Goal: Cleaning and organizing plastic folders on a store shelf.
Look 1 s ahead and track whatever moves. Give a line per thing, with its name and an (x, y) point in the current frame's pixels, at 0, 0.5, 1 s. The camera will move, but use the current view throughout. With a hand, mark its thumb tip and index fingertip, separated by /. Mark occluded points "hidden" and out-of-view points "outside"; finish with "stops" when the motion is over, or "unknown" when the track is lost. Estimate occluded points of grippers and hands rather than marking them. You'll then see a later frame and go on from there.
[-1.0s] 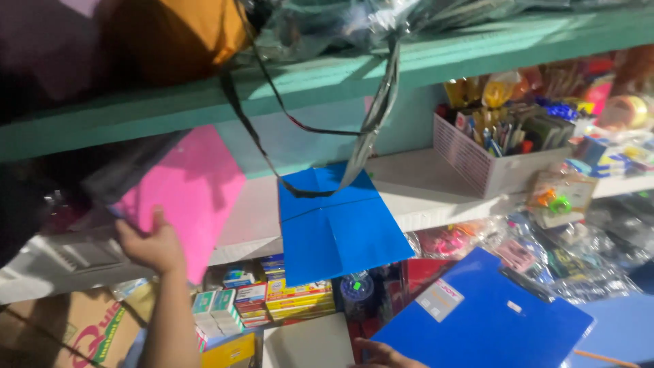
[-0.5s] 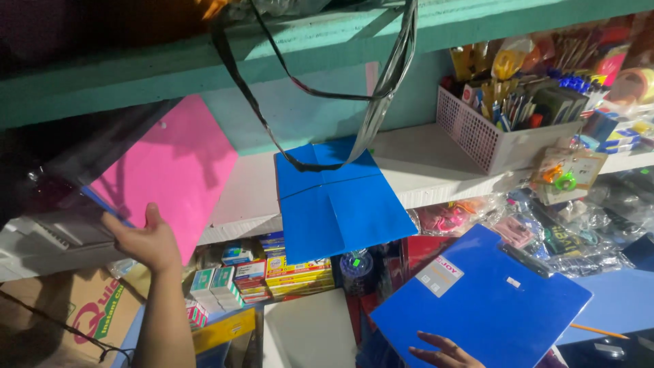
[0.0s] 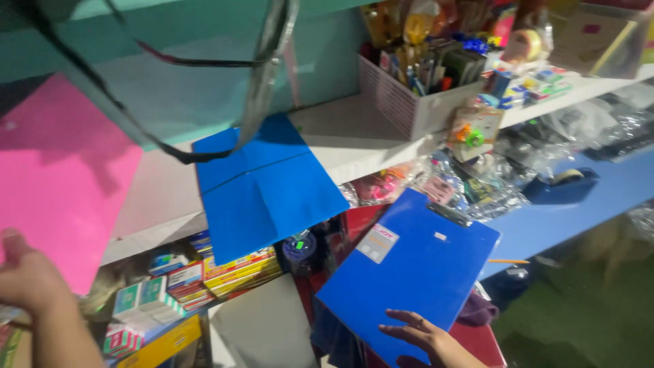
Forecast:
stack of plastic folders with pink cover: (59, 179) (104, 194) (158, 212)
light blue plastic envelope folder: (266, 189) (266, 189) (285, 183)
right hand: (401, 364)/(379, 330) (400, 311)/(392, 286) (287, 218)/(280, 216)

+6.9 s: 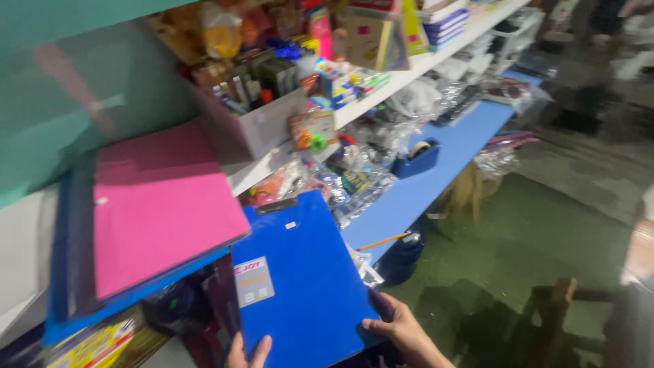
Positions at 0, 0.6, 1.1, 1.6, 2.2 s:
blue clipboard: (298, 286) (282, 301) outside outside outside
dark purple cloth: (380, 305) (359, 302) (306, 367) outside (298, 355)
left hand: (266, 341)/(259, 323) (250, 355)/(242, 336) outside outside outside
right hand: (363, 323)/(362, 292) (352, 314)/(349, 290) outside/(287, 353) outside (307, 362)/(299, 339)

